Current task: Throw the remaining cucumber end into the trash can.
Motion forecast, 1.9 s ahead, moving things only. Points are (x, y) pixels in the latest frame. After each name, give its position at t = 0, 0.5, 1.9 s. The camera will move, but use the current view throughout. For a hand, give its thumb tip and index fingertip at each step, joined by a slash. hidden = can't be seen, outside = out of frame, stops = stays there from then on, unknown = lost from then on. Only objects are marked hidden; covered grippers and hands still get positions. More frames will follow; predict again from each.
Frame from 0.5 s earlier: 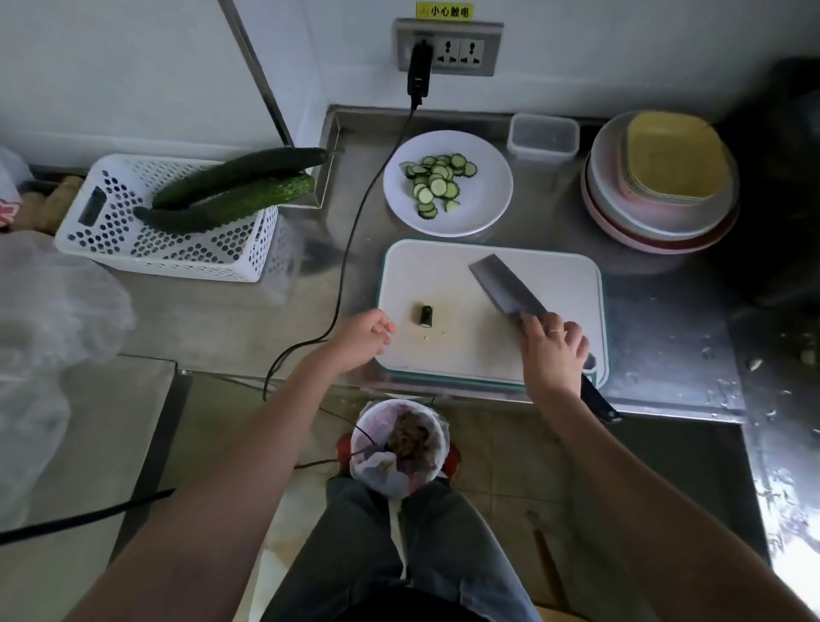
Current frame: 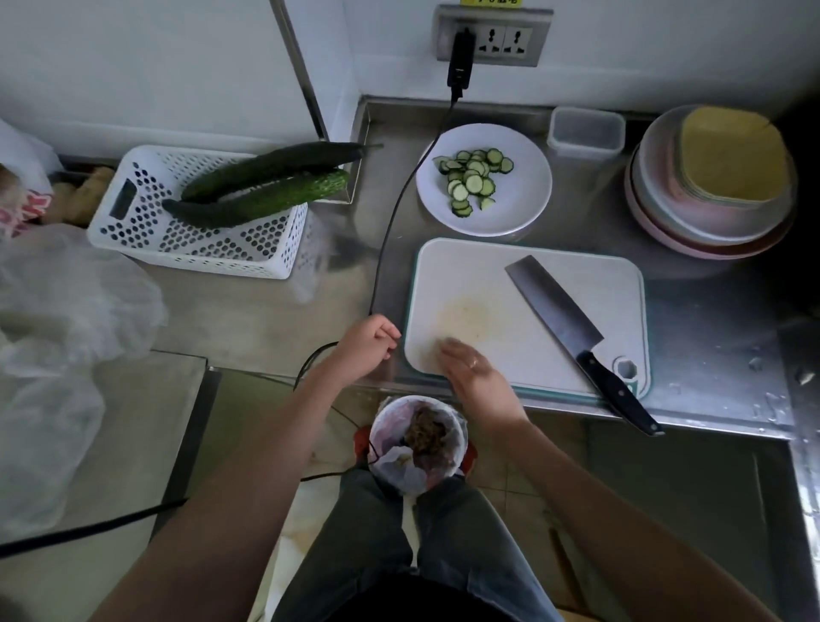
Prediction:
black-handled kitchen knife: (574, 331) (574, 331) (606, 323)
left hand: (380, 338)/(396, 337) (388, 331)/(403, 331) (400, 320)/(398, 323)
right hand: (455, 378)/(439, 346) (453, 354)/(461, 317) (618, 347)/(625, 317)

